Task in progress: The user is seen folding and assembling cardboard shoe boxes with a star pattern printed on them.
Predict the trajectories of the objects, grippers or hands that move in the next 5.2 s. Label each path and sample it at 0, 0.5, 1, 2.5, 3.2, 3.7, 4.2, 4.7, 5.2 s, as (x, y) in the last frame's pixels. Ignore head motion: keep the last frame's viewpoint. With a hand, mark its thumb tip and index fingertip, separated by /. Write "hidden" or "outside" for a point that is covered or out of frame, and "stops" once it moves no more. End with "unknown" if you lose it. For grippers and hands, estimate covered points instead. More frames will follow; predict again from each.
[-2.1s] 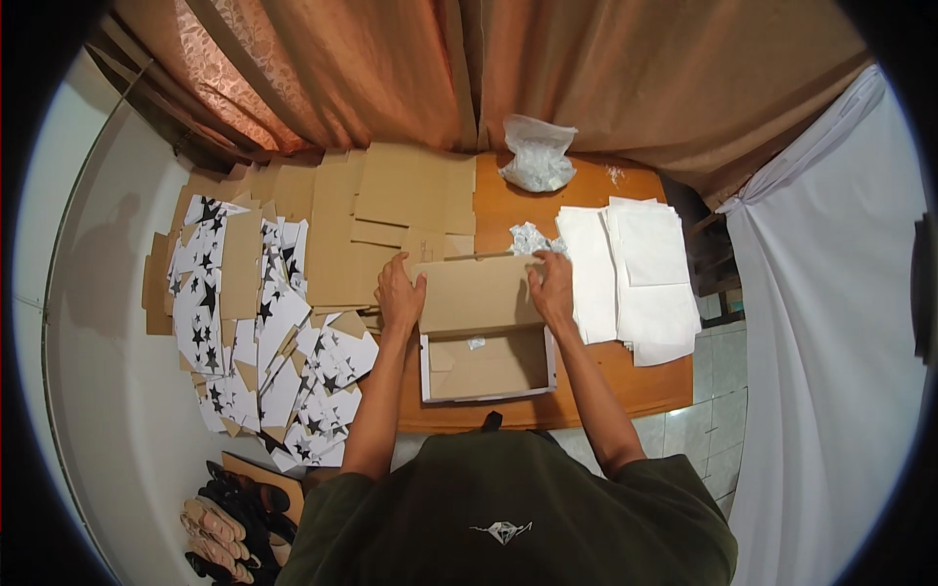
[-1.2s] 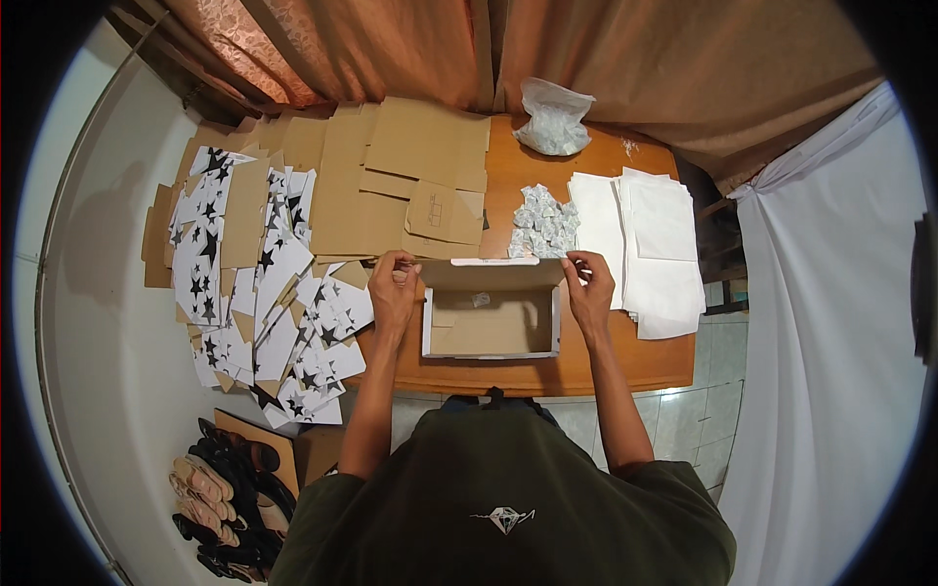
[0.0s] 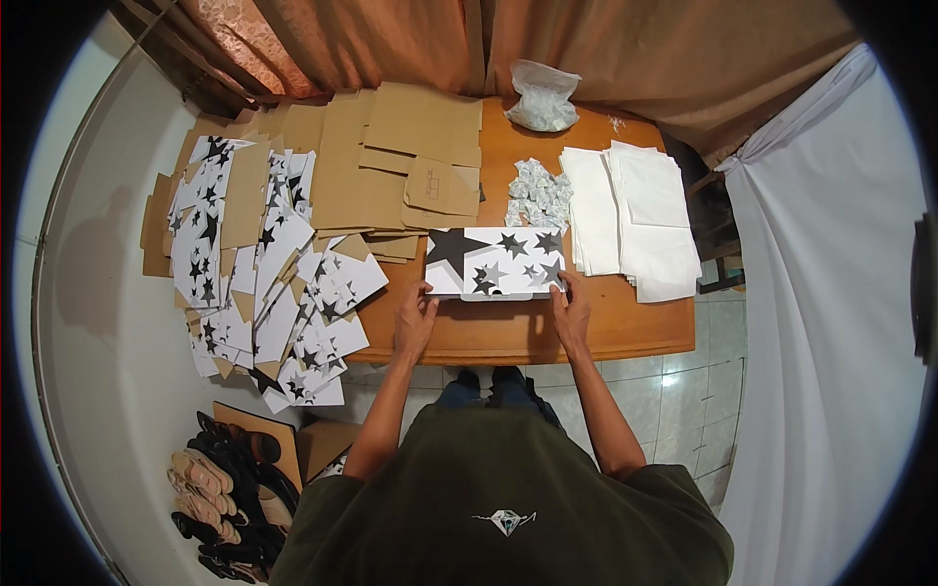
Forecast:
left hand: (435, 301)/(429, 289) (474, 303)/(480, 278) (482, 295)/(487, 281) (483, 289)/(489, 275) (482, 294)/(490, 279) (480, 287)/(487, 272) (482, 286)/(487, 273) (483, 281)/(489, 267) (484, 291)/(488, 277)
right hand: (554, 285)/(561, 273) (551, 297)/(560, 287) (501, 298)/(499, 303) (505, 304)/(512, 291) (509, 304)/(512, 289) (502, 311)/(505, 289) (502, 318)/(503, 288) (503, 312)/(505, 288) (507, 320)/(509, 300)

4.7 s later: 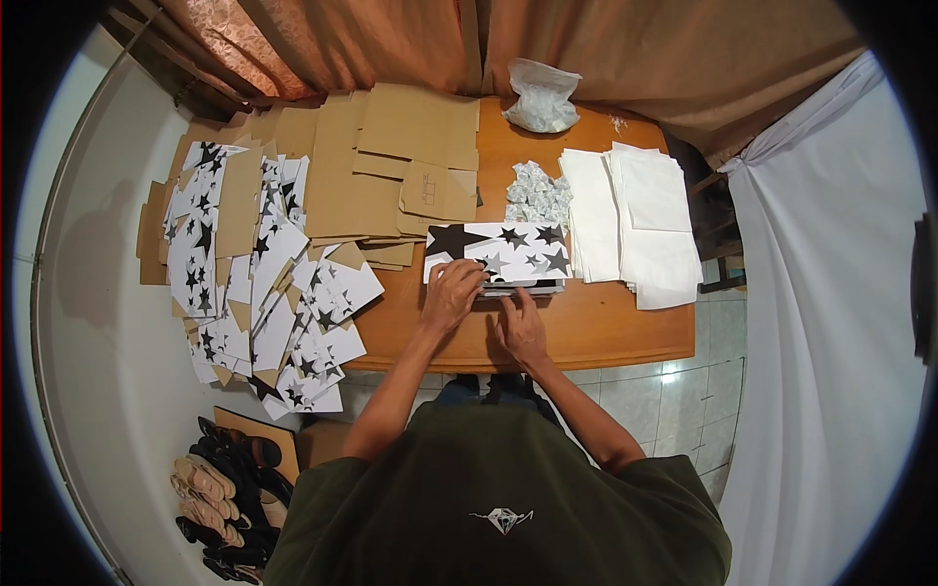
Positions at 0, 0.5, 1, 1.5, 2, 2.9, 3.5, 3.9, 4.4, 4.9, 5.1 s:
star-patterned cardboard shoe box: (497, 259) (495, 262) (496, 260) (496, 261) (497, 261) (496, 260) (498, 309) (497, 291) (498, 292) (498, 297) (493, 290)
left hand: (480, 290)/(485, 276) (480, 299)/(484, 285) (483, 297)/(487, 285) (484, 298)/(488, 287) (483, 298)/(486, 284) (468, 298)/(450, 264) (465, 287)/(446, 278) (482, 300)/(474, 275) (481, 268)/(473, 259) (482, 308)/(479, 291) (480, 300)/(478, 287)
right hand: (500, 320)/(502, 296) (504, 328)/(506, 308) (502, 321)/(509, 302) (501, 315)/(507, 294) (502, 320)/(504, 295) (518, 294)/(556, 262) (523, 293)/(557, 274) (513, 294)/(529, 270) (517, 243)/(519, 233) (514, 222)/(513, 221) (520, 219)/(519, 217)

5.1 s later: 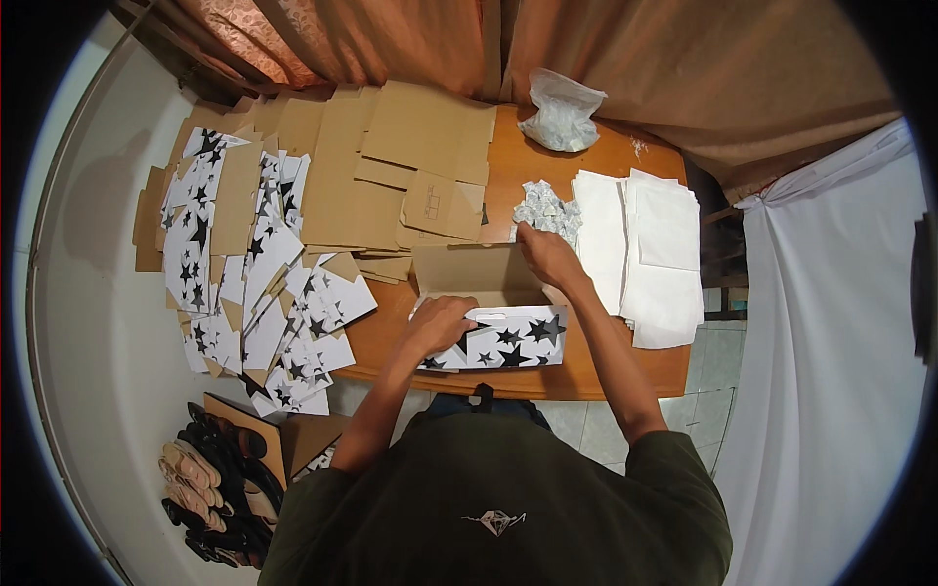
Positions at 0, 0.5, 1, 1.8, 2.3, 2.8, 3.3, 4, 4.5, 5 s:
star-patterned cardboard shoe box: (490, 316) (486, 307) (481, 312) (482, 311) (483, 306) (483, 297) stops
left hand: (475, 326)/(474, 312) (468, 327)/(468, 323) (459, 351)/(459, 344) (466, 349)/(467, 332) (463, 338)/(466, 322) (465, 325)/(467, 309) (464, 328)/(470, 316) (471, 332)/(472, 317) (469, 331)/(471, 316) (464, 336)/(466, 309)
right hand: (525, 245)/(525, 243) (520, 315)/(516, 303) (514, 335)/(513, 321) (506, 350)/(508, 337) (508, 339)/(509, 328) (498, 351)/(499, 333) (497, 342)/(502, 329) (491, 329)/(493, 333) (491, 343)/(500, 333) (497, 336)/(500, 318)

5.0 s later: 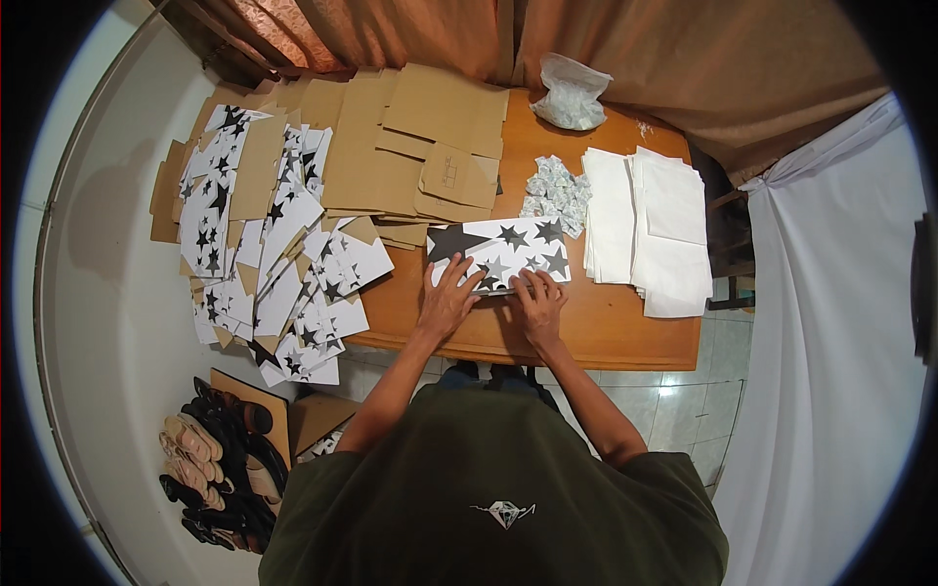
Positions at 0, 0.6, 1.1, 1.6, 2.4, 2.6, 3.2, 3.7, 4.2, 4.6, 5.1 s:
star-patterned cardboard shoe box: (498, 256) (499, 256) (505, 270) (507, 285) stops
left hand: (478, 301)/(480, 273) (467, 296)/(470, 268) (461, 281)/(453, 259) (468, 277)/(464, 253) (494, 297)/(494, 269) (495, 294)/(494, 266) (499, 281)/(492, 265) (501, 299)/(501, 262) (498, 300)/(497, 260) (495, 296)/(496, 257) (491, 301)/(496, 265)
right hand: (510, 301)/(514, 281) (517, 300)/(527, 280) (540, 290)/(567, 263) (541, 284)/(564, 259) (515, 295)/(514, 281) (515, 289)/(517, 275) (515, 279)/(521, 268) (509, 300)/(516, 276) (509, 300)/(519, 266) (503, 299)/(508, 265) (506, 300)/(511, 272)

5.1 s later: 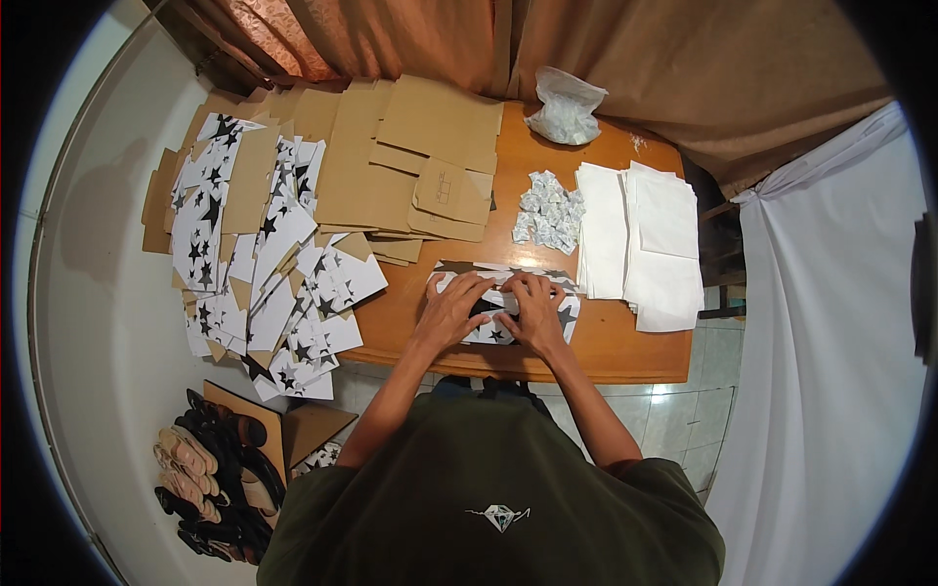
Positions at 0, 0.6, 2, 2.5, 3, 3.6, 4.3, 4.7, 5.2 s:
left hand: (485, 319)/(490, 284) (487, 308)/(492, 288) (479, 306)/(489, 297) (480, 300)/(482, 286) (487, 303)/(483, 281) (492, 296)/(494, 262) (490, 300)/(492, 258) (491, 306)/(490, 258) (491, 311)/(492, 269)
right hand: (500, 319)/(505, 291) (506, 310)/(512, 291) (521, 283)/(523, 282) (522, 281)/(525, 278) (521, 283)/(526, 275) (512, 302)/(521, 282) stops

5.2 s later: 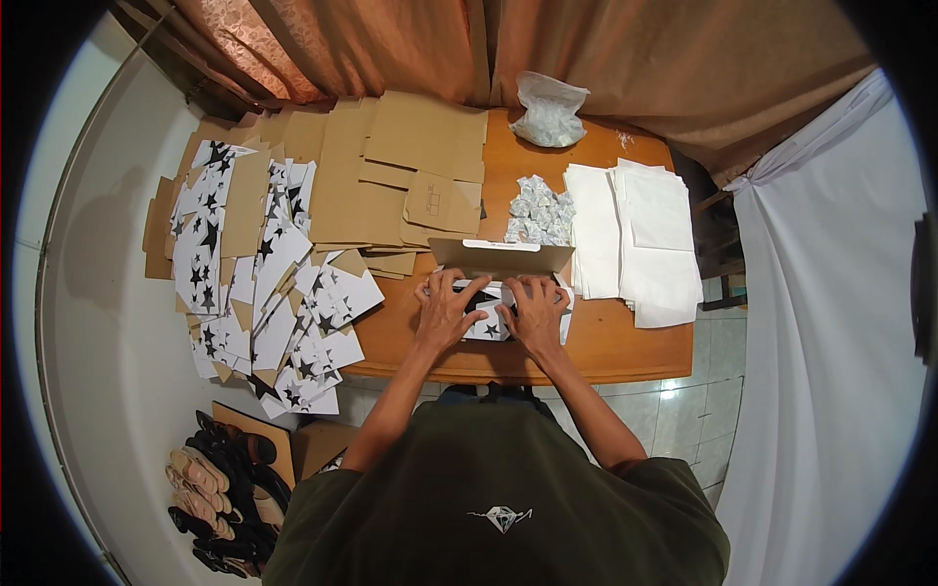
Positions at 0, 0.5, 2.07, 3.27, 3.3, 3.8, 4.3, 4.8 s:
left hand: (487, 317)/(484, 275) (485, 322)/(482, 290) (485, 320)/(478, 292) (483, 322)/(480, 289) (483, 322)/(480, 290) (493, 311)/(489, 296) (486, 315)/(483, 310) (483, 327)/(485, 298)
right hand: (502, 307)/(510, 282) (501, 310)/(502, 285) (514, 287)/(514, 281) (503, 310)/(504, 301) (503, 310)/(504, 301) (504, 310)/(507, 301) (503, 315)/(506, 308) (503, 326)/(513, 307)

